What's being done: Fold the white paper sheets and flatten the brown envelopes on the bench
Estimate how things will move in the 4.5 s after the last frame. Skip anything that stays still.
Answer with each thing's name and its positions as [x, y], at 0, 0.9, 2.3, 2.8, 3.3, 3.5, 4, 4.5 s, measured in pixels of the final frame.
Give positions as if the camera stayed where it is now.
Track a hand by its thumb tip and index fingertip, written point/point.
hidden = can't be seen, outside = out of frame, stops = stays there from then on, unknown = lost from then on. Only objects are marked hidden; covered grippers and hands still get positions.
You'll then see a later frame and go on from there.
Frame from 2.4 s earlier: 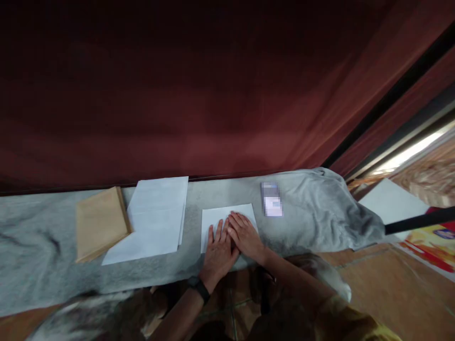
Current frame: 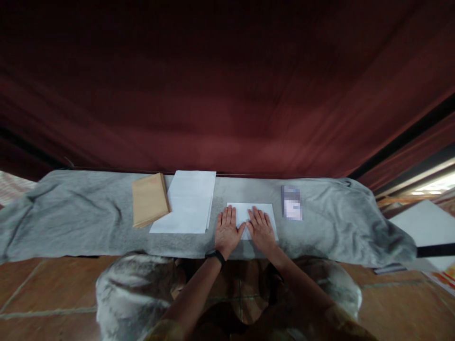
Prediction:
folded white paper sheet: [251, 221] [251, 221] [251, 220] [248, 199] [249, 217] [247, 219] stops
left hand: [243, 224]/[235, 208] [245, 235]/[246, 222] [236, 223]/[234, 220] [230, 203]/[229, 202] [232, 221]/[229, 204] [228, 221]/[223, 203] [225, 221]/[225, 205] [241, 227]/[239, 213]
right hand: [248, 224]/[248, 211] [252, 237]/[250, 225] [248, 246]/[248, 231] [263, 218]/[258, 211] [266, 228]/[263, 230] [274, 233]/[274, 229] [247, 224]/[248, 212] [253, 221]/[251, 210]

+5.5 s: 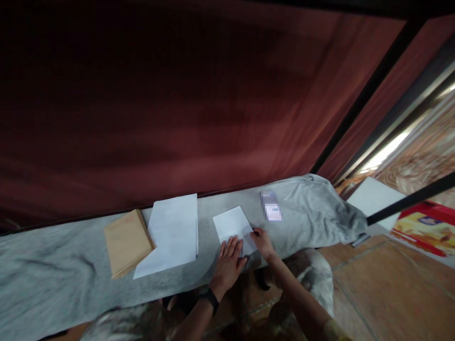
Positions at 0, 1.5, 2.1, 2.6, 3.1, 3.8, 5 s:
left hand: [244, 259]/[243, 242] [234, 229]/[231, 216] [233, 259]/[235, 243] [231, 261]/[232, 245] [245, 235]/[243, 223] [237, 224]/[236, 213] [227, 248]/[221, 246]
right hand: [253, 233]/[250, 235] [240, 247]/[238, 232] [240, 247]/[237, 233] [249, 249]/[249, 234] [243, 254]/[240, 240] [241, 255]/[240, 238] [244, 260]/[233, 242]

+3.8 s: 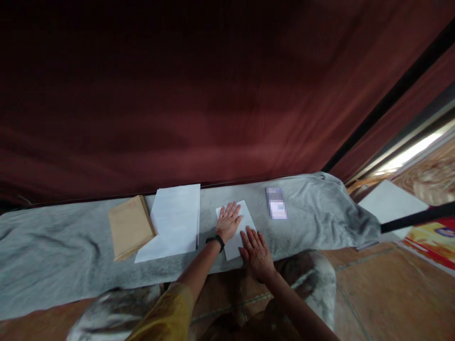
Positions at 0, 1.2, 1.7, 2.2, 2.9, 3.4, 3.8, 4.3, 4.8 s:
left hand: [239, 218]/[239, 207] [228, 242]/[222, 239] [220, 245]/[217, 245] [222, 253]/[218, 252] [241, 224]/[243, 214] [247, 224]/[251, 215] [238, 230]/[241, 219] [225, 258]/[229, 241] [218, 256]/[229, 242]
right hand: [242, 249]/[242, 233] [244, 255]/[234, 236] [251, 247]/[237, 237] [255, 253]/[240, 242] [245, 261]/[238, 241] [243, 262]/[237, 240] [245, 261]/[238, 244] [245, 262]/[239, 244] [249, 257]/[239, 242]

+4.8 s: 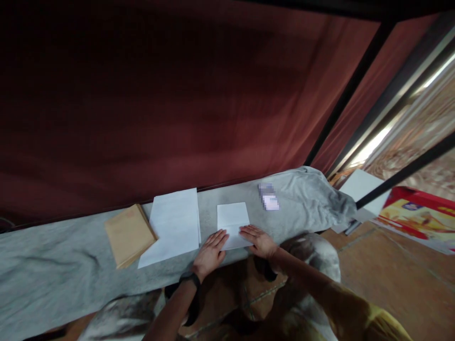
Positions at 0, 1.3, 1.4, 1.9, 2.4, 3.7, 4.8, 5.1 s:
left hand: [221, 251]/[230, 237] [227, 252]/[235, 237] [226, 252]/[235, 237] [229, 251]/[235, 237] [242, 234]/[239, 218] [228, 224]/[226, 225] [234, 224]/[238, 221] [235, 232]/[240, 227]
right hand: [250, 248]/[239, 236] [232, 227]/[228, 217] [231, 228]/[226, 219] [238, 217]/[238, 206] [237, 230]/[232, 215] [241, 220]/[242, 209] [246, 221]/[243, 224] unknown

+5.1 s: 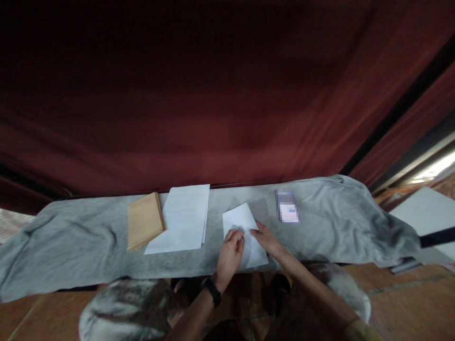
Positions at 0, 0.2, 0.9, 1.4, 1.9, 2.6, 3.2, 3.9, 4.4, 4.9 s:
left hand: [241, 239]/[247, 235] [243, 240]/[245, 230] [241, 243]/[242, 227] [252, 229]/[250, 216] [246, 222]/[246, 211] unknown

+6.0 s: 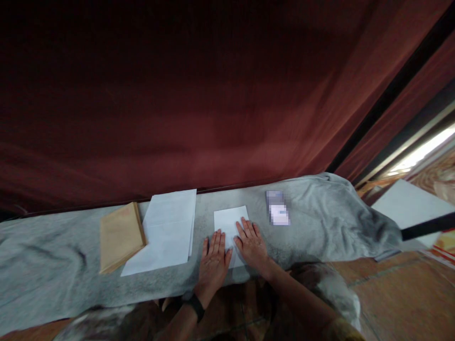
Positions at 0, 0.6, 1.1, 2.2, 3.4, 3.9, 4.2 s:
left hand: [230, 251]/[226, 235] [232, 227]/[230, 214] [233, 253]/[232, 236] [232, 253]/[228, 238] [238, 250]/[238, 235] [234, 253]/[229, 237] [233, 254]/[228, 238]
right hand: [236, 239]/[237, 224] [238, 238]/[238, 223] [240, 238]/[239, 223] [242, 248]/[241, 234] [244, 246]/[242, 233] [248, 244]/[246, 231] [249, 245]/[246, 231]

